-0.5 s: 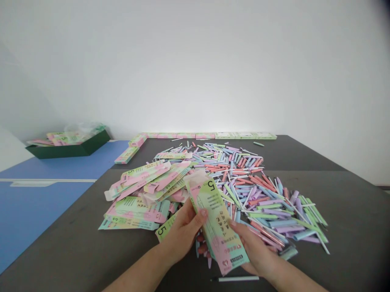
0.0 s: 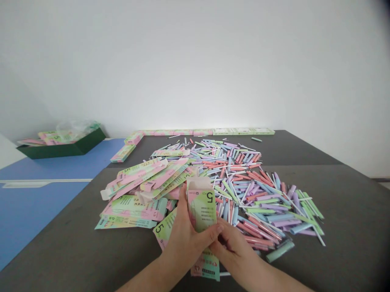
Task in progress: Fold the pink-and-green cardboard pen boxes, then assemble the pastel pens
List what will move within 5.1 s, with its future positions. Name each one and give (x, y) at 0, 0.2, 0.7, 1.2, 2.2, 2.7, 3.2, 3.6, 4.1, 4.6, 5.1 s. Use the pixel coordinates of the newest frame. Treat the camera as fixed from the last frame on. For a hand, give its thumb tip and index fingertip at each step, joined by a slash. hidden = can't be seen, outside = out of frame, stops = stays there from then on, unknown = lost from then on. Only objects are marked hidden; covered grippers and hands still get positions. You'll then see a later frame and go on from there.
pink-and-green cardboard pen box: (204, 227) (205, 223) (208, 219) (213, 224) (214, 230) (213, 230) (213, 229) (213, 228) (210, 224) (209, 221) (216, 197)
left hand: (215, 223)/(186, 187) (214, 225)/(188, 188) (208, 234)/(205, 196) (206, 242)/(215, 201) (207, 247)/(217, 208) (206, 248)/(217, 205) (206, 244)/(214, 203) (205, 244)/(214, 202) (207, 238)/(209, 197) (209, 238)/(207, 192) (197, 201)/(195, 190)
right hand: (206, 237)/(200, 238) (207, 249)/(193, 237) (228, 205)/(219, 187) (226, 215)/(217, 193) (227, 213)/(212, 202) (223, 213)/(213, 202) (223, 219)/(213, 197) (222, 234)/(218, 198) (219, 235)/(214, 198) (219, 212)/(212, 197) (241, 184)/(240, 187)

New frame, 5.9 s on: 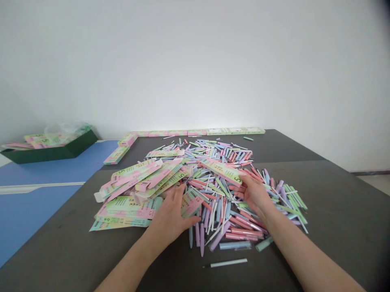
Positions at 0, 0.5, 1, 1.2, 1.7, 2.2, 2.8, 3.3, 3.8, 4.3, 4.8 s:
pink-and-green cardboard pen box: (188, 208) (189, 208) (198, 207) (200, 209) (201, 218) (203, 209) (203, 214) (204, 215) (204, 215) (204, 215) (207, 196)
left hand: (197, 214)/(186, 186) (192, 217)/(186, 194) (200, 221)/(197, 192) (200, 225)/(203, 197) (201, 220)/(203, 194) (204, 223)/(201, 190) (200, 225)/(206, 199) (202, 225)/(208, 197) (205, 225)/(206, 196) (203, 225)/(204, 198) (200, 215)/(188, 182)
right hand: (237, 176)/(238, 175) (233, 179)/(237, 178) (229, 194)/(221, 179) (221, 207)/(210, 188) (219, 196)/(216, 202) (219, 204)/(212, 205) (212, 209)/(208, 199) (219, 208)/(206, 195) (214, 210)/(203, 193) (213, 207)/(202, 193) (229, 187)/(224, 180)

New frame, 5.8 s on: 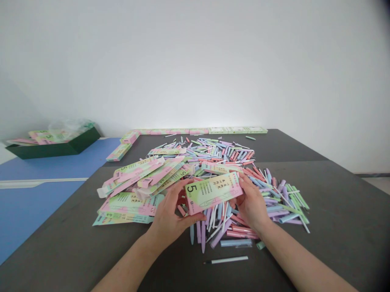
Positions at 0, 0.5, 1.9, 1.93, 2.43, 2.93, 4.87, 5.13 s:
pink-and-green cardboard pen box: (221, 168) (221, 168) (221, 168) (221, 168) (221, 168) (223, 170) hidden (268, 161)
pink-and-green cardboard pen box: (213, 192) (211, 193) (204, 186) (204, 186) (230, 171) (223, 162) hidden (268, 157)
pair of pink-and-green pen boxes: (130, 204) (130, 204) (130, 204) (130, 204) (130, 204) (130, 204) (142, 209) (148, 208)
left hand: (202, 215)/(190, 182) (198, 206)/(194, 185) (198, 204)/(188, 184) (199, 204)/(188, 184) (190, 196)/(190, 182) (153, 204)/(162, 192) (130, 227)/(145, 195) (142, 224)/(152, 193)
right hand: (238, 178)/(231, 175) (235, 185)/(226, 177) (222, 186)/(219, 192) (218, 189)/(216, 194) (234, 163)/(229, 164) (220, 157)/(218, 155) unknown

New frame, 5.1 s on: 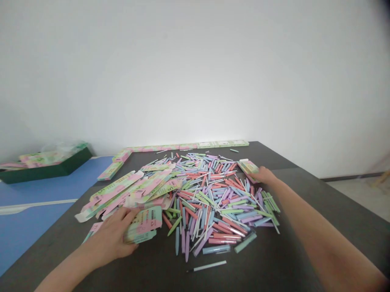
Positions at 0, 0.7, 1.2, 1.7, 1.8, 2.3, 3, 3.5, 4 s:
pair of pink-and-green pen boxes: (139, 224) (200, 203) (203, 202) (199, 203) (200, 201) (205, 199) (204, 199) (206, 195) (215, 198)
left hand: (132, 240)/(143, 209) (197, 216)/(196, 195) (201, 214)/(200, 192) (198, 218)/(195, 192) (196, 220)/(190, 189) (193, 217)/(182, 186) (192, 214)/(179, 186) (196, 215)/(184, 195) (207, 222)/(207, 204)
right hand: (253, 172)/(256, 169) (255, 174)/(257, 171) (231, 173)/(227, 170) (209, 201)/(208, 193) (214, 199)/(213, 192) (225, 192)/(224, 186) (219, 196)/(217, 190) (217, 197)/(215, 196) (207, 200)/(207, 202)

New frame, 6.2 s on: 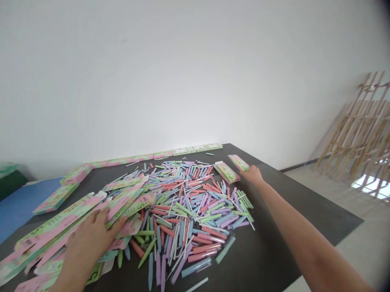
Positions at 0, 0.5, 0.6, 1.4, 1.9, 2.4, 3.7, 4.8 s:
pair of pink-and-green pen boxes: (239, 164) (235, 169) (234, 170) (226, 175) stops
pink-and-green cardboard pen box: hidden hidden hidden (122, 202) (142, 193) (177, 203) (163, 226) (171, 237)

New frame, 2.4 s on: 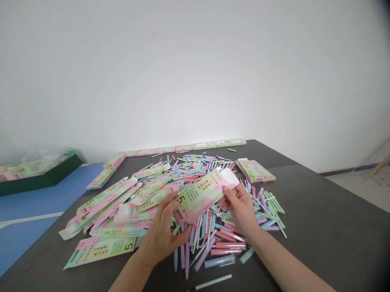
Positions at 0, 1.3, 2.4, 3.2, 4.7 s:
pink-and-green cardboard pen box: (203, 195) (190, 215) (197, 226) (194, 226) (193, 207)
left hand: (185, 223)/(183, 205) (193, 227)/(191, 199) (198, 237)/(204, 213) (200, 234)/(199, 209) (191, 221)/(181, 196)
right hand: (224, 187)/(223, 186) (203, 226)/(197, 206) (211, 214)/(197, 208) (203, 214)/(194, 202) (214, 197)/(211, 202)

